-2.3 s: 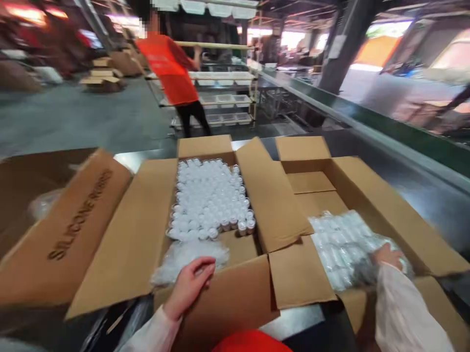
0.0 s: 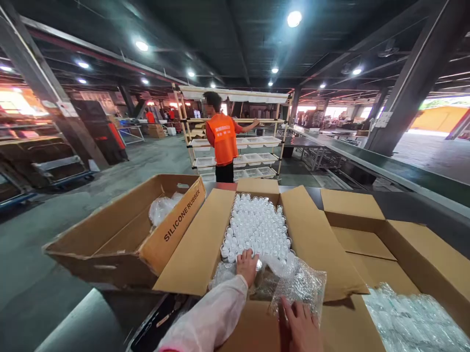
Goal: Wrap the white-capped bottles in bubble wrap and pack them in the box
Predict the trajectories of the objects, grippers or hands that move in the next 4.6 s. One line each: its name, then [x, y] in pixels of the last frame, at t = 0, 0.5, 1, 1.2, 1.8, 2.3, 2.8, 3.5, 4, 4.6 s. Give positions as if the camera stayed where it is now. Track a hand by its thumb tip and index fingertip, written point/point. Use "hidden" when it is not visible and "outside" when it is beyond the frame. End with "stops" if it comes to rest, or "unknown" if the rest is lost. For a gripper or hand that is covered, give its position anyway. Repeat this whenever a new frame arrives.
bubble wrap pouch: [298, 290] [298, 291] [298, 303] [299, 301] [300, 299] [292, 296] [275, 299] [284, 301] [275, 316] outside
white-capped bottle: [248, 256] [255, 293] [271, 313] [278, 320] [279, 309] [279, 305] [271, 316] [283, 333] [272, 333] outside
left hand: [255, 269]/[259, 258] [255, 273]/[264, 274] unknown
right hand: [299, 323]/[282, 299] [289, 313]/[287, 311] [288, 311]/[286, 312] [293, 328]/[290, 322] [295, 341]/[284, 320] [290, 348]/[278, 326] outside/[262, 338] [295, 335]/[290, 326] [296, 336]/[288, 325] outside/[291, 349]

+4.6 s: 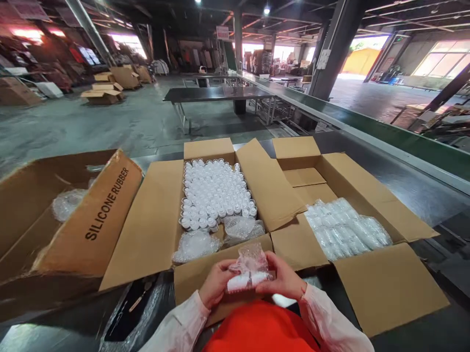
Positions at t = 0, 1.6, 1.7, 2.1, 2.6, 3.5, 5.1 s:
bubble wrap pouch: [250, 269] [352, 224] [347, 221] hidden hidden hidden hidden
white-capped bottle: [248, 281] [352, 224] [347, 222] hidden hidden hidden hidden
torn bubble wrap piece: hidden [240, 223] [240, 223] [225, 228] [220, 235] [217, 229] [17, 274]
left hand: [245, 270]/[245, 267] [229, 241]/[231, 233] [230, 239]/[233, 229] [214, 211]/[213, 214] [204, 214]/[200, 219] [188, 203]/[191, 202] [225, 232]/[220, 214]
right hand: [255, 284]/[255, 264] [335, 211]/[336, 214] [335, 211]/[336, 214] [237, 221]/[238, 207] [234, 217]/[238, 221] [227, 211]/[231, 220] unknown

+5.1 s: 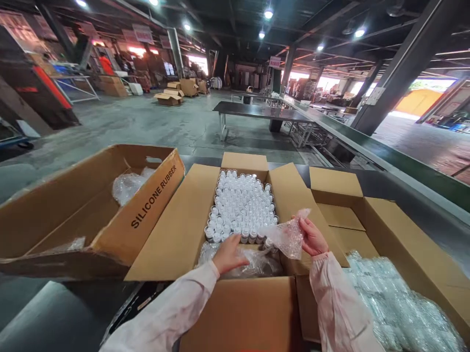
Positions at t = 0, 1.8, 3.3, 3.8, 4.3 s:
bubble wrap pouch: hidden [237, 252] [262, 293] [285, 288] [306, 283]
white-capped bottle: hidden hidden hidden [233, 237] [241, 246]
left hand: [248, 264]/[246, 240] [187, 286]/[189, 284] [263, 298]/[258, 287] [238, 243]/[243, 240] [237, 247]/[235, 247]

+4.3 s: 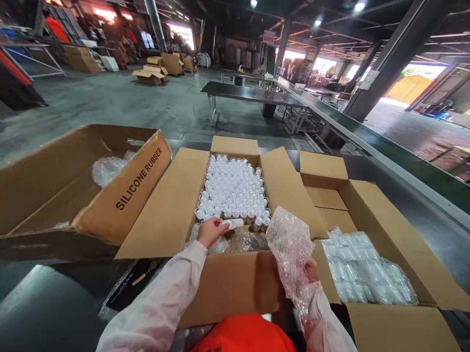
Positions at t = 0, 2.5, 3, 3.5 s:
bubble wrap pouch: [291, 252] [245, 257] [258, 262] [270, 260]
white-capped bottle: [232, 224] [256, 243] [268, 253] [270, 260]
right hand: [297, 248]/[286, 250] [255, 258]/[250, 243] [268, 264]/[264, 241] [278, 264]/[272, 260]

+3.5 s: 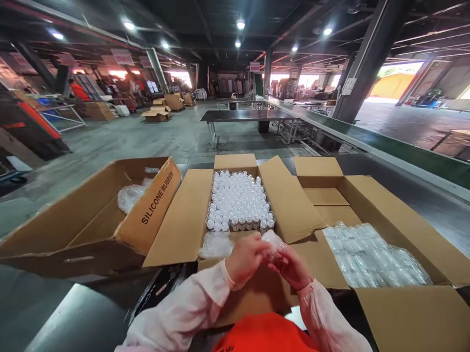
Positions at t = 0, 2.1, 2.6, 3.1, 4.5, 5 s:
bubble wrap pouch: [272, 245] [331, 254] [372, 273] [376, 274] hidden hidden
white-capped bottle: [272, 245] [331, 255] [372, 273] [377, 273] hidden hidden
bubble wrap pouch: [258, 245] [258, 245] [258, 245] [258, 245] [287, 247] [296, 260]
left hand: [264, 249]/[268, 254] [333, 262]/[324, 248] [325, 252]/[319, 236] [257, 269]/[249, 262] [263, 219]/[265, 225] [260, 214]/[256, 215]
right hand: [278, 247]/[274, 247] [335, 262]/[327, 246] [364, 268]/[368, 264] [371, 263]/[376, 268] [300, 243]/[293, 240] [307, 237]/[301, 235]

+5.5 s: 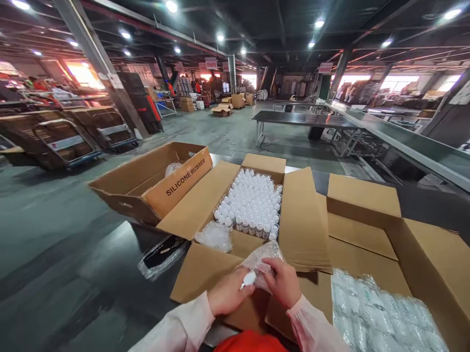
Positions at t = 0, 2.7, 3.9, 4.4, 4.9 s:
bubble wrap pouch: [263, 262] [275, 283] outside outside hidden
white-capped bottle: [248, 280] [276, 287] outside outside hidden
bubble wrap pouch: [214, 236] [214, 236] [214, 236] [214, 236] [224, 234]
right hand: [263, 266]/[258, 262] [296, 293]/[291, 293] outside outside/[391, 348] [292, 277]/[290, 270]

